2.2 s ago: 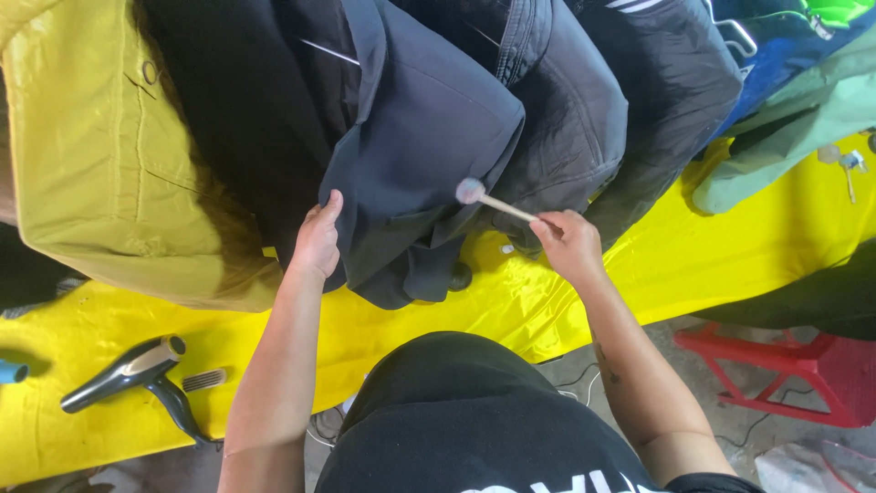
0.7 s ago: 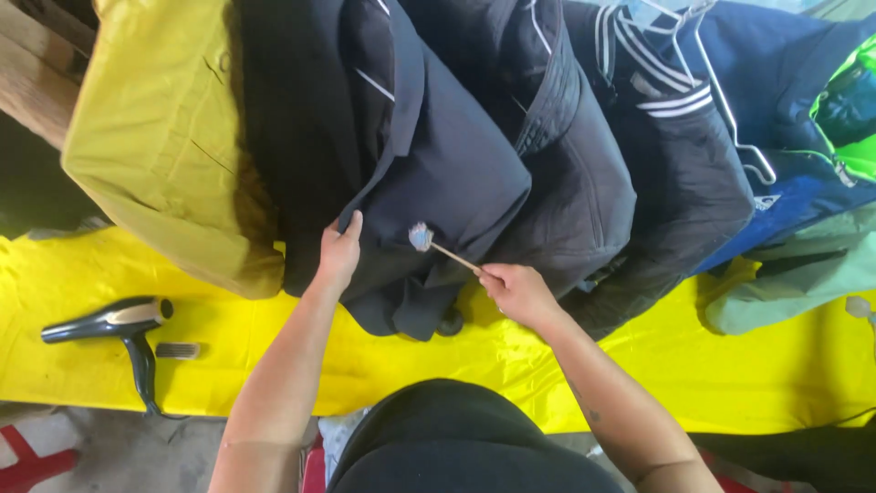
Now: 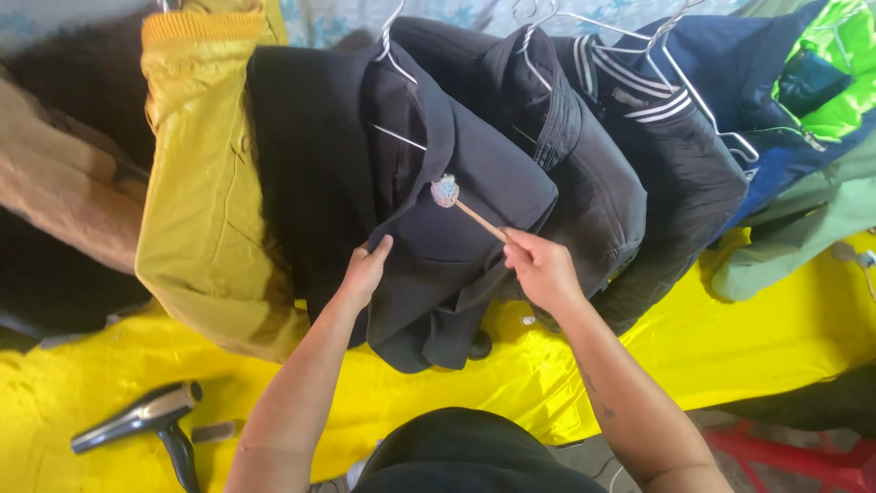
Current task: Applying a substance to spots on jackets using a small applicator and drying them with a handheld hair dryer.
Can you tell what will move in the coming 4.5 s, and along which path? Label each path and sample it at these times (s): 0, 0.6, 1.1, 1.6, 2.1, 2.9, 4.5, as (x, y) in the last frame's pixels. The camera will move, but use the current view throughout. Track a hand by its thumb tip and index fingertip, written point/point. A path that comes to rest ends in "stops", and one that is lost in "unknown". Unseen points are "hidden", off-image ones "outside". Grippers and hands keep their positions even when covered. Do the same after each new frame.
small applicator with wooden handle and round tip: (469, 212) (466, 223) (477, 209) (464, 214) (464, 215) (484, 225) (522, 282)
left hand: (388, 234)/(390, 244) (413, 203)/(415, 204) (403, 206)/(407, 215) (400, 212)/(404, 223) (406, 216)/(409, 223) (419, 232)/(416, 227) unknown
right hand: (506, 248)/(500, 231) (495, 265)/(489, 267) (502, 251)/(498, 231) (496, 253)/(490, 255) (500, 258)/(494, 263) (519, 271)/(513, 272) (536, 315)/(541, 295)

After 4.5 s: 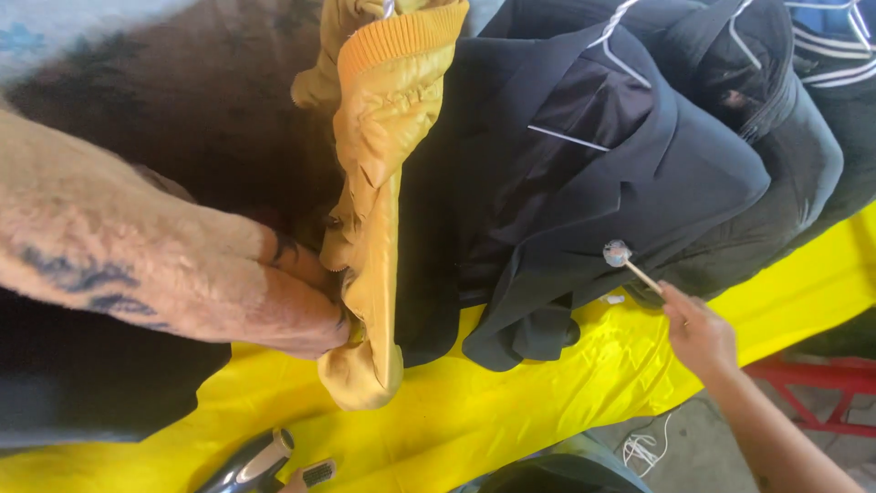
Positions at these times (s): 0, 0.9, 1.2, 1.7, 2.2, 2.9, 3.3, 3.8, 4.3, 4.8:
small applicator with wooden handle and round tip: (635, 270) (637, 278) (624, 315) (581, 303) (598, 310) (628, 323) stops
black and gold hair dryer: (255, 463) outside outside (506, 471) (666, 337) outside (860, 363) outside outside (847, 379)
dark navy suit jacket: (561, 199) (561, 199) (561, 199) (561, 199) (561, 199) (561, 199) (561, 199) (561, 199) (548, 221) (539, 233)
right hand: (668, 305)/(663, 282) (674, 313)/(664, 299) (645, 346)/(639, 337) (598, 311)/(589, 309) (644, 367)/(629, 329) (720, 378)/(707, 353) (794, 390)/(783, 372) (845, 389)/(842, 384) outside/(840, 375) (801, 420)/(797, 352)

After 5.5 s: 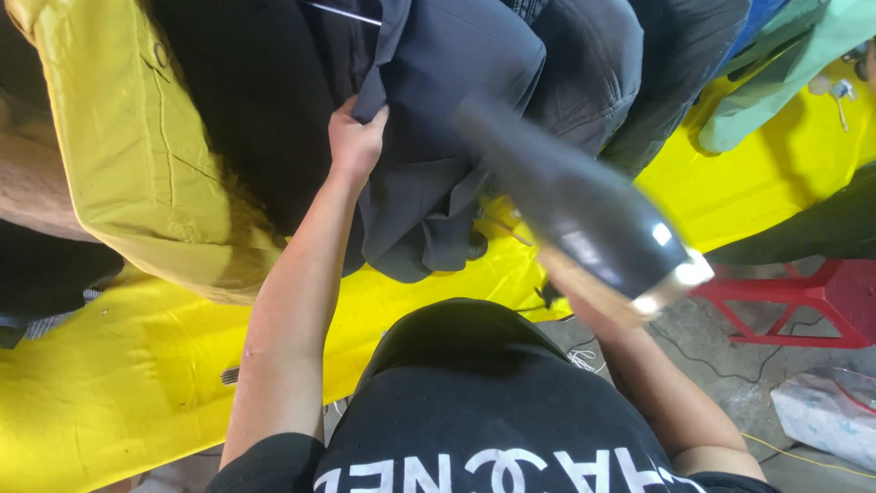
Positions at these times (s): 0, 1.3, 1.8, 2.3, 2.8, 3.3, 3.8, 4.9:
black and gold hair dryer: (589, 219) (580, 223) (596, 194) (613, 181) (598, 185) (583, 200) (597, 217) (541, 238)
left hand: (390, 101)/(379, 96) (392, 117)/(379, 124) (392, 115)/(381, 120) (395, 112)/(380, 118) (394, 110)/(380, 116) (393, 111)/(377, 115) (396, 114)/(374, 119) (394, 115)/(371, 122)
right hand: (546, 254)/(561, 235) (524, 261)/(527, 247) (522, 243)/(534, 224) (524, 234)/(533, 216) (567, 246)/(572, 233) (583, 265)/(587, 254) (554, 254)/(557, 242) (524, 252)/(535, 236)

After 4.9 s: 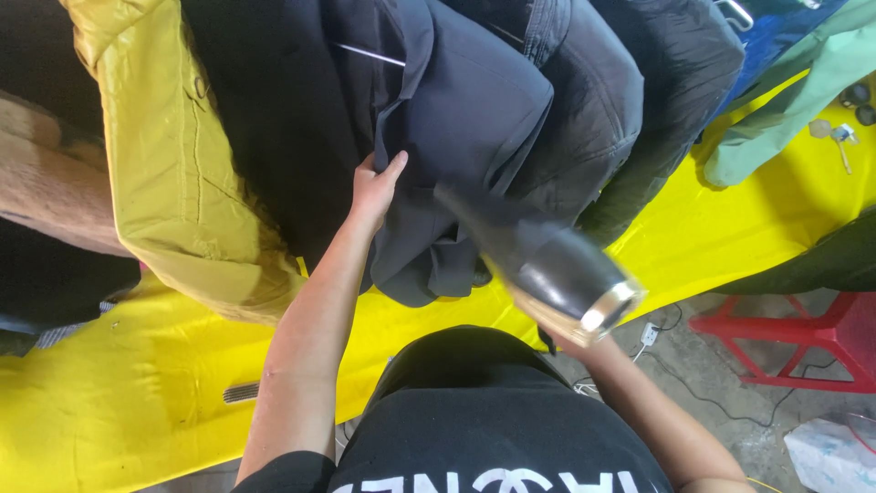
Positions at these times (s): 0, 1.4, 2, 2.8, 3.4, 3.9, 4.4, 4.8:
black and gold hair dryer: (547, 267) (642, 218) (653, 234) (561, 271) (535, 274) (524, 276) (580, 257) (634, 246)
left hand: (410, 146)/(388, 151) (405, 152)/(388, 154) (406, 152)/(386, 155) (404, 150)/(385, 155) (405, 156)/(386, 154) (404, 179)/(391, 176) (393, 180)/(386, 177) (392, 180)/(384, 179)
right hand: (530, 280)/(542, 265) (565, 252)/(589, 226) (581, 273)/(592, 264) (569, 268)/(585, 253) (539, 263)/(553, 257) (541, 271)/(553, 267) (569, 267)/(578, 264) (590, 267)/(597, 266)

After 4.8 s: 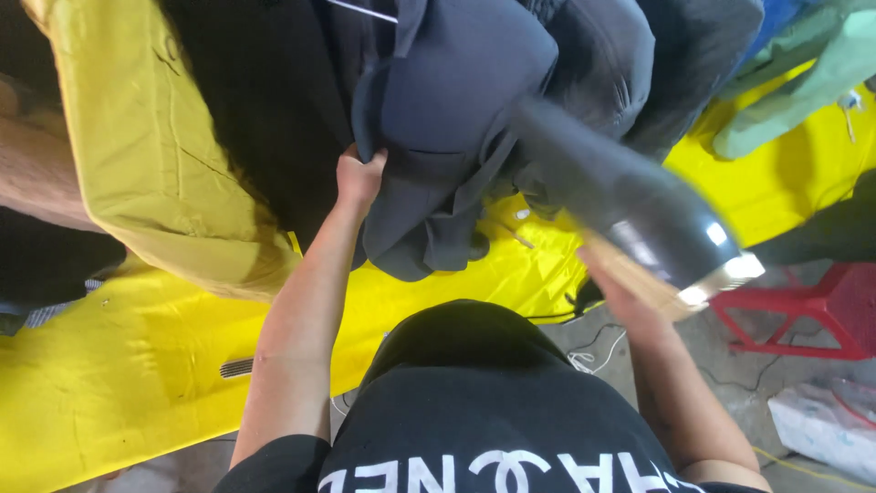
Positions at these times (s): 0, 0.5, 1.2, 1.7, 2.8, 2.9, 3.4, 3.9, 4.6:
black and gold hair dryer: (637, 216) (617, 230) (620, 207) (587, 204) (627, 181) (611, 192) (586, 225) (556, 257) (551, 242)
dark navy suit jacket: (372, 116) (364, 112) (366, 109) (367, 112) (376, 119) (378, 120) (368, 112) (360, 108) (379, 136)
left hand: (385, 148)/(375, 147) (385, 143)/(375, 143) (381, 112)/(370, 113) (377, 85)/(384, 86) (409, 151)/(397, 151) (408, 151)/(396, 152) (410, 128)/(397, 129) (421, 128)/(404, 125) (412, 188)/(397, 183)
right hand: (590, 239)/(598, 238) (587, 247)/(593, 249) (567, 258)/(564, 247) (560, 246)/(556, 233) (576, 220)/(556, 214) (556, 238)/(552, 230) (548, 270)/(550, 256) (526, 292)/(541, 276) (539, 307)/(528, 282)

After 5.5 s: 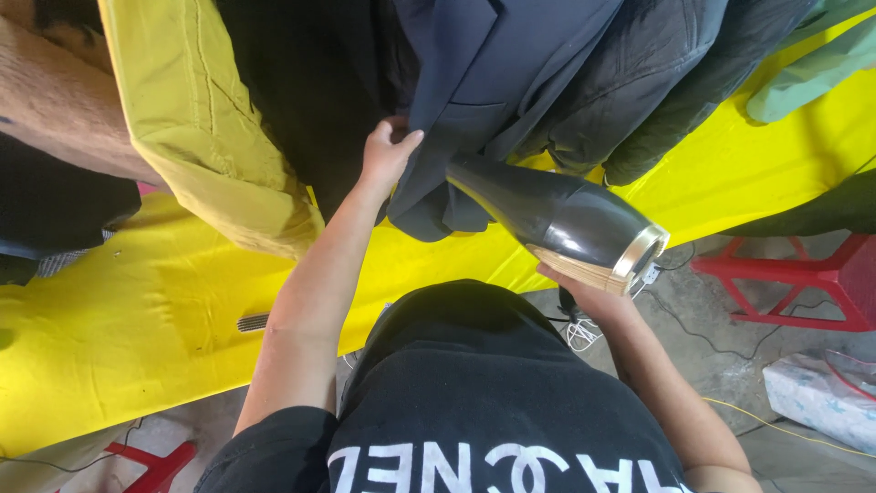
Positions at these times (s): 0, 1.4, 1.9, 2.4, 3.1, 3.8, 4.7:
black and gold hair dryer: (568, 222) (274, 303) (246, 289) stops
dark navy suit jacket: (404, 89) (404, 138) stops
left hand: (425, 135)/(408, 122) (340, 324)/(326, 294) (287, 277)/(285, 287) (287, 279)/(286, 292) (279, 278)/(264, 299) (309, 309)/(267, 321) (382, 309)/(364, 310)
right hand: (519, 270)/(523, 239) (353, 315)/(344, 285) (434, 292)/(443, 275) (460, 287)/(475, 274) (496, 303)/(507, 289) (528, 263)/(541, 256) (535, 207)/(542, 212)

